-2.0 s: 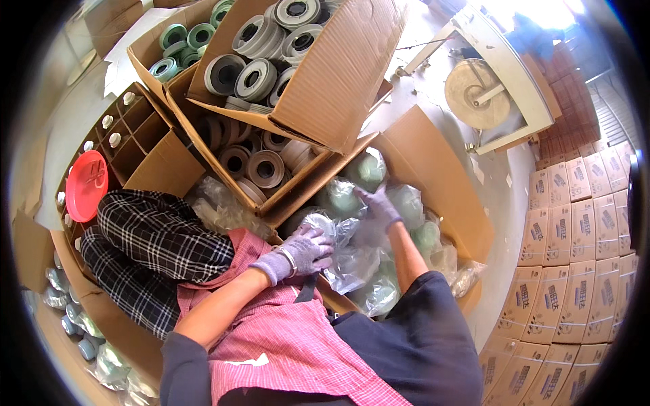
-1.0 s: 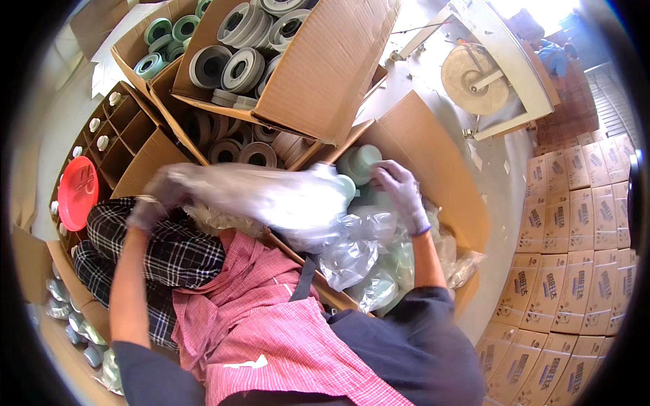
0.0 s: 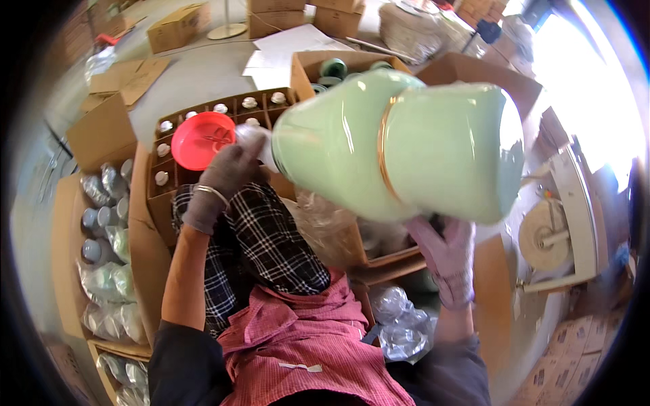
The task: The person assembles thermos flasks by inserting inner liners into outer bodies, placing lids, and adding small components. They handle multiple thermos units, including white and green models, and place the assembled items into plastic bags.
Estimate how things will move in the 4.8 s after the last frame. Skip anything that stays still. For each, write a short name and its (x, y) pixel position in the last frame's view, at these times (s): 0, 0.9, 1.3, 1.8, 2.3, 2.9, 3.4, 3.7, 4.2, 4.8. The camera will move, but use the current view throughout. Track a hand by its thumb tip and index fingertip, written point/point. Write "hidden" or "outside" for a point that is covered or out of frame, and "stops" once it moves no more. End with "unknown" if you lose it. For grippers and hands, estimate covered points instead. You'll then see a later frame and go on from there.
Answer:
green thermos body: (340, 142) (242, 167) (247, 285) (177, 215) (217, 224) (250, 252) (253, 259) (253, 259) (208, 292) (188, 251)
green thermos cup lid: (452, 152) (332, 147) (303, 179) (274, 214) (254, 117) (213, 145) stops
clear plastic bag: (323, 225) (323, 225) (295, 191) (306, 206) (320, 226) stops
silver glass liner: (252, 124) (252, 124) (252, 124) (252, 124) (252, 124) (256, 134) (203, 112) (187, 157) (246, 268) (212, 224)
left hand: (259, 164)/(261, 147) (172, 161)/(192, 149) (214, 252)/(229, 222) (124, 228)/(108, 214) (169, 216)/(159, 205) (183, 204)/(204, 204) (168, 114)/(205, 107) (185, 146)/(190, 124) (202, 318)/(182, 296) (212, 287)/(186, 269)
right hand: (403, 220)/(406, 202) (294, 177)/(292, 154) (312, 212)/(317, 208) (292, 221)/(291, 177) (261, 141)/(279, 96) (259, 141)/(254, 128) (230, 141)/(231, 102) (278, 195)/(275, 167) (238, 276)/(207, 224) (179, 248)/(179, 169)

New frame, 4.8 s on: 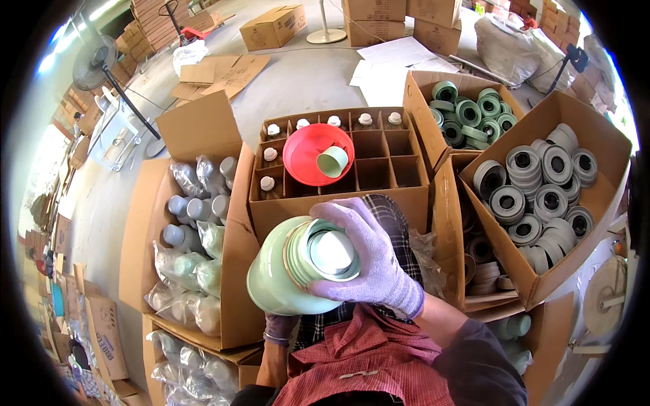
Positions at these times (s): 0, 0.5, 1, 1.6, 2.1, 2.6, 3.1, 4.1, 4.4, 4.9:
green thermos body: (292, 268) (290, 283) (302, 253) (360, 279) (356, 269) (355, 254) (353, 237) (343, 292) (388, 322) (386, 315)
silver glass liner: (330, 253) (334, 278) (347, 268) (363, 256) (346, 259) (349, 247) (352, 233) hidden hidden hidden
green thermos base ring: hidden hidden hidden hidden hidden (473, 135) (347, 136) (344, 241) (446, 308) (434, 281)
left hand: (303, 298)/(281, 278) (274, 266)/(260, 248) (231, 227)/(236, 210) (352, 277)/(354, 242) (331, 288)/(344, 253) (326, 288)/(343, 242) (366, 181)/(353, 130) (323, 240)/(325, 213) (358, 293)/(364, 297) (343, 299)/(351, 289)
right hand: (308, 289)/(317, 209) (330, 323)/(313, 245) (363, 316)/(385, 265) (511, 228)/(507, 207) (465, 139)/(468, 134) (468, 143)/(470, 141) (381, 130)/(371, 123) (383, 264)/(363, 239) (435, 287)/(433, 272) (453, 295)/(427, 262)

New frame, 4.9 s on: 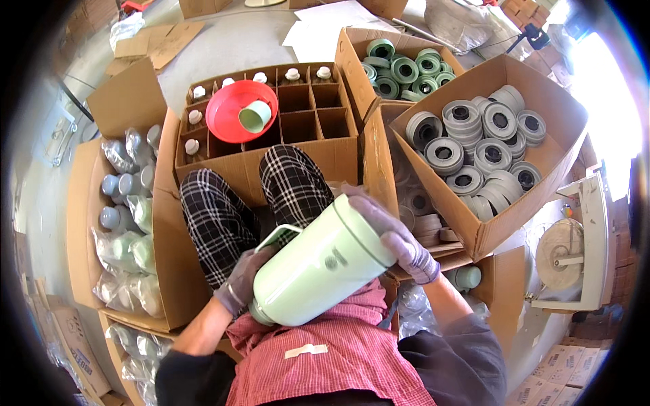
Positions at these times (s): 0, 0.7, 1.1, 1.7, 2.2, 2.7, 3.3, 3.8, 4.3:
green thermos body: (317, 268) (315, 238) (307, 236) (289, 225) (149, 132) (172, 108) (141, 119) (104, 181) (199, 225)
green thermos cup lid: (255, 117) (255, 117) (255, 117) (255, 117) (261, 119) (232, 126) (232, 159) (185, 211) hidden
green thermos base ring: (366, 229) (379, 222) (370, 224) (343, 187) (114, 95) (132, 92) (84, 87) (51, 155) (214, 189)
small red pronged tool: (257, 110) (257, 110) (257, 110) (257, 110) (257, 110) (257, 110) (257, 110) (257, 110) (264, 92)
left hand: (273, 256)/(281, 245) (256, 212)/(271, 210) (253, 220)/(258, 212) (231, 219)/(238, 208) (154, 181)/(162, 161) (178, 145)/(181, 125) (205, 154)/(189, 148) (136, 201)/(135, 196) (163, 219)/(174, 217)
right hand: (385, 241)/(353, 207) (394, 181)/(365, 160) (369, 190)/(355, 162) (328, 159)/(315, 148) (261, 127)/(263, 97) (244, 152)/(237, 117) (244, 131)/(234, 139) (221, 118)/(225, 128) (265, 99)/(269, 100)

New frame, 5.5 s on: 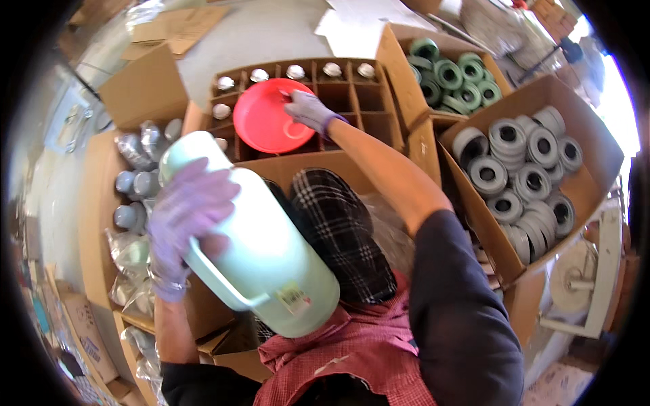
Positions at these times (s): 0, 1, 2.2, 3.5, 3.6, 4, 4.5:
green thermos body: (264, 254) (313, 291) (313, 291) (136, 260) (113, 249) (148, 226) (139, 219)
green thermos cup lid: (191, 154) (288, 219) (288, 219) (104, 311) (92, 280) (142, 220) (135, 212)
clear plastic bag: (388, 231) (378, 155) (270, 175) (128, 273) (108, 256) (144, 225) (138, 216)
small red pronged tool: (285, 95) hidden (286, 121) stops
left hand: (239, 237)/(228, 211) (310, 117)/(310, 105) (209, 190)/(224, 177) (157, 298)/(150, 291) (133, 267)/(131, 261) (167, 239)/(166, 240) (153, 228)/(157, 230)
right hand: (283, 107)/(289, 109) (351, 100)/(347, 114) (331, 156)/(333, 141) (195, 244)/(181, 232) (192, 250)/(176, 237) (245, 232)/(230, 218) (235, 227)/(216, 211)

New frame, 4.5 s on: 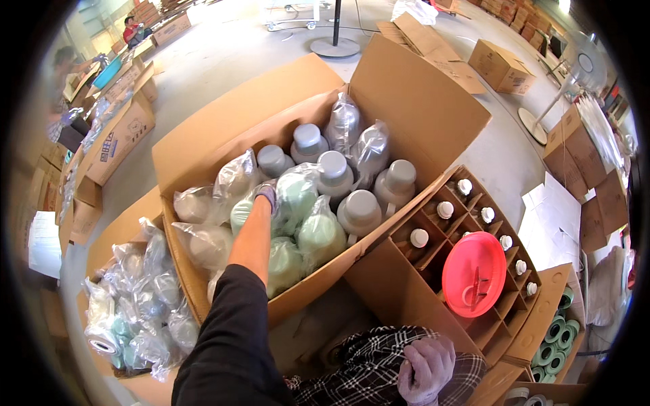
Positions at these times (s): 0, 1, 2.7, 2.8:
grey-white thermos body: (276, 171) outside outside outside
grey thermos cup lid: (271, 158) outside hidden hidden
silver glass liner: (531, 289) (531, 289) (500, 311) (503, 306)
left hand: (283, 183)/(282, 185) (484, 356)/(482, 317) (524, 362)/(546, 281) (529, 361)/(553, 275)
right hand: (406, 362)/(416, 343) outside (528, 364)/(521, 356) (522, 369)/(513, 360)

